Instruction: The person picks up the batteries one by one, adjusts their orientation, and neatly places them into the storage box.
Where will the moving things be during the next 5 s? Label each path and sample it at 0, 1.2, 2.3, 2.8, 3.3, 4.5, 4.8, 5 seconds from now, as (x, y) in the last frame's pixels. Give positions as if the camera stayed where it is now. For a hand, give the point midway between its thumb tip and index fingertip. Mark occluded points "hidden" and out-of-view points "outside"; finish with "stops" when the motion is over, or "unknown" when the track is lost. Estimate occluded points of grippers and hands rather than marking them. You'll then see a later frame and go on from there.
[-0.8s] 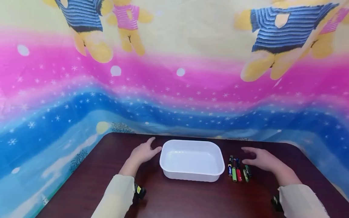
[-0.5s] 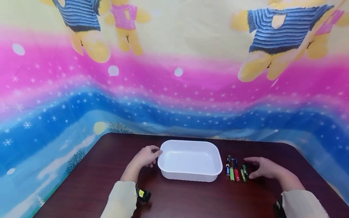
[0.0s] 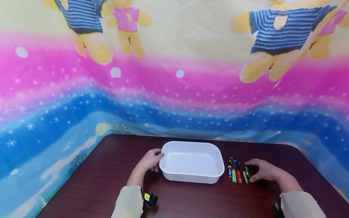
dark green and silver battery: (248, 172) (249, 160) (243, 152) (242, 151) (239, 147) (231, 143) (228, 142) (226, 142)
right hand: (250, 173) (251, 162) (244, 153) (243, 152) (239, 148) (232, 144) (229, 142) (227, 142)

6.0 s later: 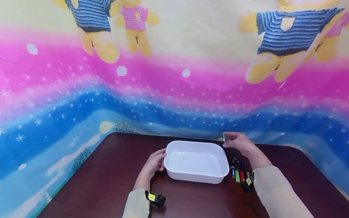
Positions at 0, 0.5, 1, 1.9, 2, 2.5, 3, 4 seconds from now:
dark green and silver battery: (224, 139) (222, 137) (218, 137) (211, 134) (210, 134) (205, 134) (196, 136) (187, 143)
right hand: (225, 138) (222, 137) (219, 137) (212, 134) (211, 135) (206, 134) (196, 136) (189, 143)

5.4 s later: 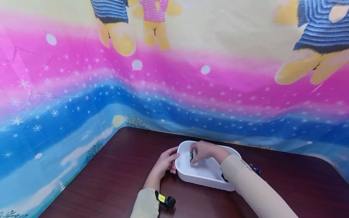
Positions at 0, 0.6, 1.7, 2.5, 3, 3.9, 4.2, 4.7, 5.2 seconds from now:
right hand: (192, 159) (189, 160) (187, 161) (188, 158) (198, 150) (233, 150) (245, 154) (261, 162) (269, 180)

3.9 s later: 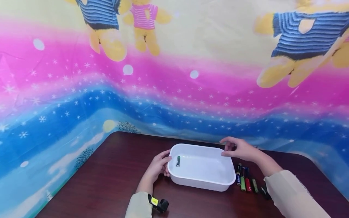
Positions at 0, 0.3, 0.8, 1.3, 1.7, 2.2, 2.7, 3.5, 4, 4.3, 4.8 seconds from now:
green and gold battery: (255, 186) (255, 186) (255, 186) (255, 186) (256, 186) (256, 186) (258, 169) (254, 153) (245, 146) (233, 145) (221, 140)
right hand: (222, 149) (233, 152) (248, 160) (256, 176) (259, 186) (259, 188) (259, 172) (256, 153) (246, 147) (235, 145) (223, 140)

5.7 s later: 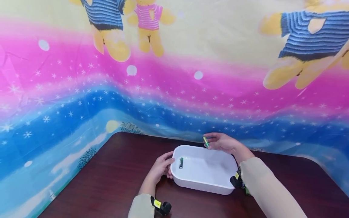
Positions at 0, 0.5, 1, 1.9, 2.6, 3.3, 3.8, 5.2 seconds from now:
green and gold battery: (206, 142) (202, 144) (196, 149) (191, 160) (189, 163) (186, 164) stops
right hand: (208, 142) (203, 145) (198, 149) (193, 161) (191, 165) (187, 165) (185, 165) (215, 148)

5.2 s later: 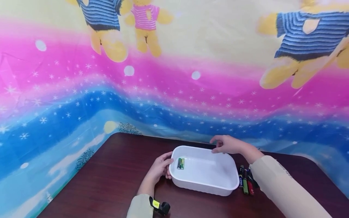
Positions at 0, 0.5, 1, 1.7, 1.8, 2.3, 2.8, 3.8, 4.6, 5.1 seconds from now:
blue and black battery: (249, 174) (249, 174) (249, 173) (252, 172) (252, 172) (253, 171) (252, 162) (242, 152) (234, 145) (225, 144)
right hand: (213, 148) (246, 164) (252, 173) (254, 175) (254, 176) (254, 176) (254, 164) (244, 153) (235, 146) (226, 144)

